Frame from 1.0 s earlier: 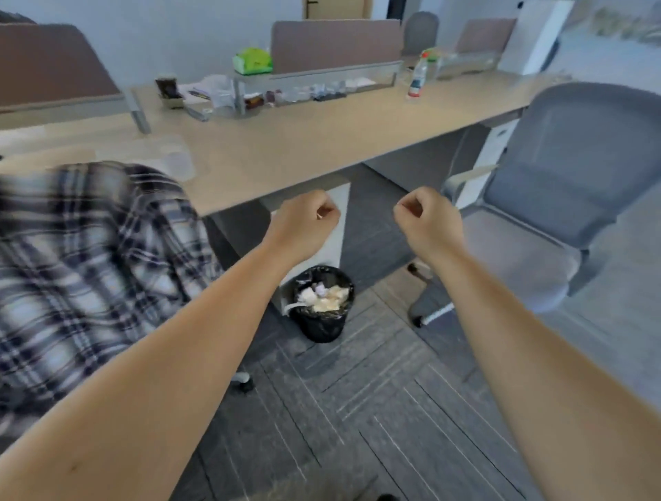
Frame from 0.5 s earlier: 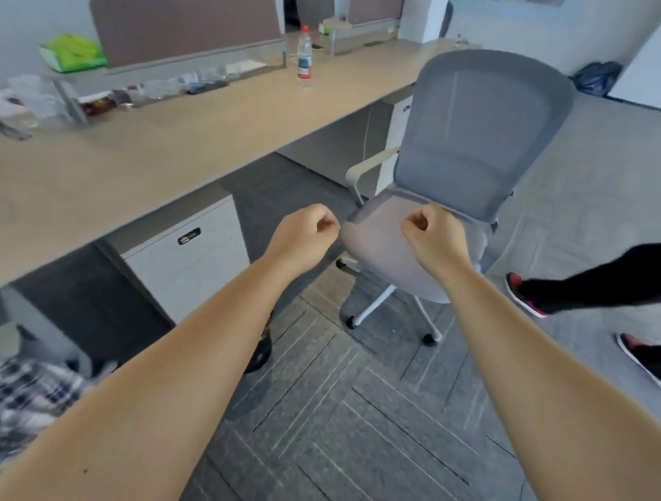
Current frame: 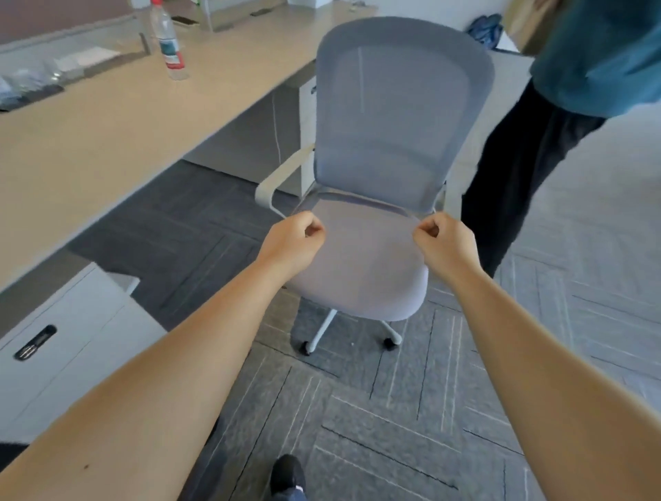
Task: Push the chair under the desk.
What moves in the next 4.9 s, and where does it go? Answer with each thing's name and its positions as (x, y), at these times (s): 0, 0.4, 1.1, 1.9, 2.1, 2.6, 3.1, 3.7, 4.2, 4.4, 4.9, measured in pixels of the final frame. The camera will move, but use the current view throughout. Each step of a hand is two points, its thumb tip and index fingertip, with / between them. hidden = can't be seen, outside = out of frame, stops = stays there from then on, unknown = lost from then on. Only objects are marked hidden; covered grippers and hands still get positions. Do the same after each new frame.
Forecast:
grey mesh office chair: (372, 194) (372, 194) (376, 199) (420, 191) (435, 211) (424, 207) (420, 201) (376, 200) (312, 186) (292, 179) (258, 162)
left hand: (322, 225)/(324, 230) (394, 209)/(396, 213) (455, 238)/(436, 226) (475, 199)/(450, 187) (533, 146)/(494, 140) (505, 140)/(491, 137) (502, 111)/(474, 124) (428, 110)/(415, 122) (342, 88)/(316, 102) (310, 92)/(278, 97) (249, 83)/(231, 84)
right hand: (420, 229)/(415, 230) (473, 215)/(468, 217) (488, 211)/(483, 212) (536, 187)/(530, 164) (550, 164)/(537, 141) (535, 117)/(532, 84) (510, 104)/(502, 82) (449, 97)/(443, 81) (368, 72)/(361, 55) (332, 67)/(335, 56) (274, 55)/(293, 45)

